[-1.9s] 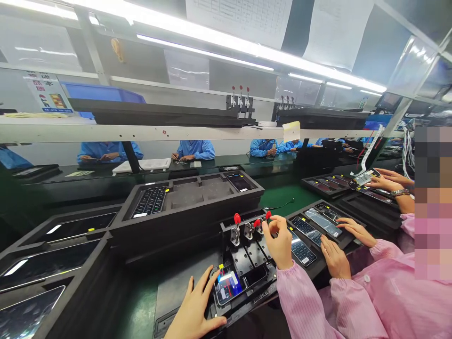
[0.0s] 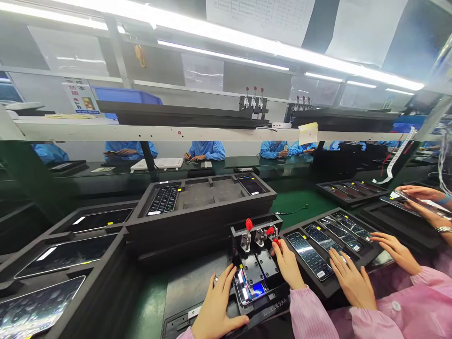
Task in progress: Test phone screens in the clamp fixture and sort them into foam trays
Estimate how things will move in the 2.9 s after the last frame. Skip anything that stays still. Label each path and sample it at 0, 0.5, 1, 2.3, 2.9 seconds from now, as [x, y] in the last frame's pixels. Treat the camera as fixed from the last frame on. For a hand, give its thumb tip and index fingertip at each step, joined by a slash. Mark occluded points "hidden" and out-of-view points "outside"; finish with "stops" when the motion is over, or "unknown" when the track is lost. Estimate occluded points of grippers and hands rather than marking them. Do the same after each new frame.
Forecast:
smartphone with yellow tag: [252, 285] [253, 285] hidden [228, 296] [185, 317]
black sliding phone holder: [256, 303] [256, 303] hidden [231, 318] outside
red toggle clamp lever: [276, 242] [276, 242] [277, 242] [286, 232] [286, 232]
right hand: [287, 248]/[290, 238] [293, 267]/[289, 251] [324, 298]/[304, 284] unknown

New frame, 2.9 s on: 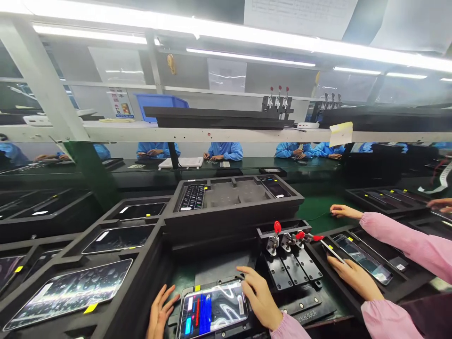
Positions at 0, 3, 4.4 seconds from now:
smartphone with yellow tag: [213, 309] [224, 194] [224, 194]
smartphone with yellow tag: [273, 186] hidden [214, 311]
left hand: [160, 300]/[167, 284] [168, 306]/[169, 289] [203, 285]/[208, 289]

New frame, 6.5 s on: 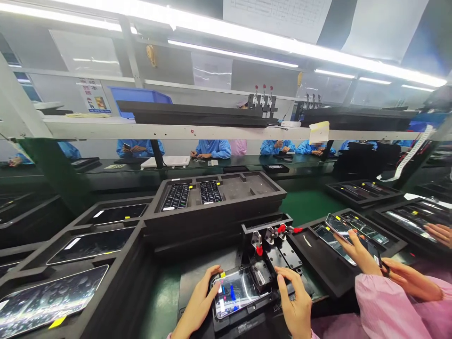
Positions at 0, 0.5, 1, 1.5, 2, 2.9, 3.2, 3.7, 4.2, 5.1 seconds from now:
smartphone with yellow tag: [235, 292] [235, 292] [236, 292] [236, 292] [236, 292] [236, 293] [237, 293] [247, 289] [247, 287] [245, 285]
black sliding phone holder: [240, 313] [240, 311] [241, 311] [241, 311] [241, 312] [241, 315] [242, 315] [255, 309] [254, 304] [254, 301]
red toggle clamp lever: [259, 250] [259, 251] [260, 250] [259, 250] [259, 250] [259, 248] [259, 249] [259, 221] stops
red toggle clamp lever: [282, 228] [282, 228] [282, 228] [282, 228] [282, 228] [282, 228] [282, 228] [283, 226] [273, 244] [273, 244]
left hand: [218, 281]/[220, 268] [218, 282]/[220, 268] [219, 281]/[220, 268] [219, 282]/[221, 269] [220, 281]/[222, 269] [214, 331]/[214, 276] [217, 333]/[214, 276] [238, 330]/[233, 272] [233, 321]/[236, 279] [232, 312]/[230, 270]
right hand: [281, 280]/[279, 274] [262, 250]/[263, 252] [259, 252]/[259, 256] [259, 252]/[259, 257] [259, 252]/[260, 259] [259, 252]/[261, 261] [259, 251]/[262, 260] [283, 228]/[280, 221] [281, 262]/[279, 249] [269, 243]/[276, 247]

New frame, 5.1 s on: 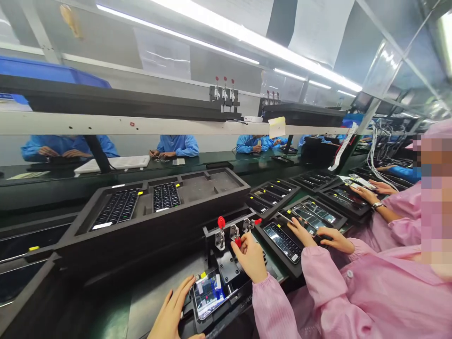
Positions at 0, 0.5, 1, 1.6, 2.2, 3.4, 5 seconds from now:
smartphone with yellow tag: [210, 293] [210, 293] [210, 294] [211, 293] [214, 294] [229, 284] [228, 283]
black sliding phone holder: [215, 312] [215, 313] [215, 315] [216, 312] [218, 312] [233, 299] [233, 299]
red toggle clamp lever: [238, 242] [238, 242] [238, 243] [239, 243] [244, 230] stops
red toggle clamp lever: [258, 221] [258, 221] [258, 221] [258, 221] [258, 221] [251, 236] hidden
left hand: [196, 327]/[193, 281] [195, 326]/[193, 281] [196, 326]/[193, 281] [197, 330]/[194, 282] [202, 333]/[195, 279] [222, 315]/[213, 271] [221, 327]/[212, 271]
right hand: [233, 243]/[240, 245] [234, 242]/[239, 249] [234, 243]/[239, 249] [234, 243]/[239, 251] [241, 241]/[247, 253] [247, 238]/[247, 245] unknown

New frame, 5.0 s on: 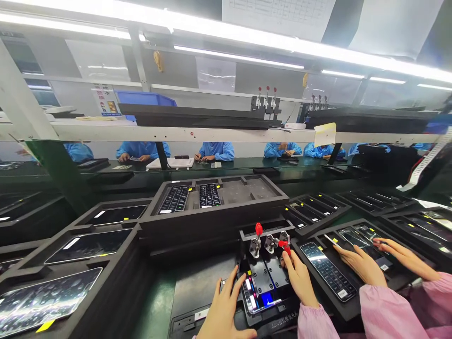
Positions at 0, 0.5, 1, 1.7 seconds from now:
smartphone with yellow tag: [261, 293] [260, 293] [266, 294] [188, 321]
black sliding phone holder: [265, 313] [264, 314] [269, 315] outside
left hand: [251, 337]/[245, 275] [251, 333]/[246, 275] [248, 333]/[245, 275] [125, 326]/[139, 296]

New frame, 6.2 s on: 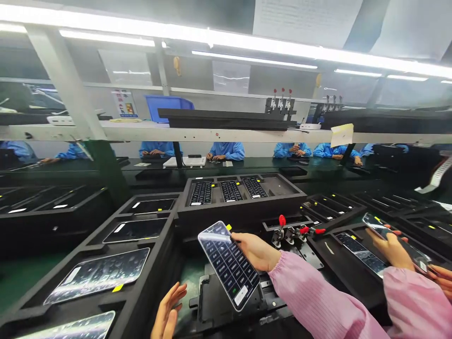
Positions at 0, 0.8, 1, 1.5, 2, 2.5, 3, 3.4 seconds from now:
smartphone with yellow tag: [229, 265] [228, 294] [230, 293] [231, 294] [256, 287] stops
black sliding phone holder: [227, 309] [227, 309] [227, 309] [235, 315] [267, 303] [272, 299] stops
red toggle clamp lever: [282, 220] [282, 220] [282, 220] [282, 220] [282, 219] [289, 223] [281, 247] [281, 247]
left hand: [173, 304]/[177, 285] [203, 280]/[207, 272] [210, 273]/[215, 272] [213, 271]/[214, 278] [243, 269]/[245, 277] [243, 271]/[244, 280] [243, 276]/[242, 260] [239, 295]/[242, 262]
right hand: [229, 231]/[227, 247] [292, 236]/[293, 253] [221, 262]/[226, 273] [247, 261]/[238, 257] [285, 221]/[279, 215] [290, 229]/[286, 222] [292, 263]/[288, 252] [306, 270]/[301, 266]

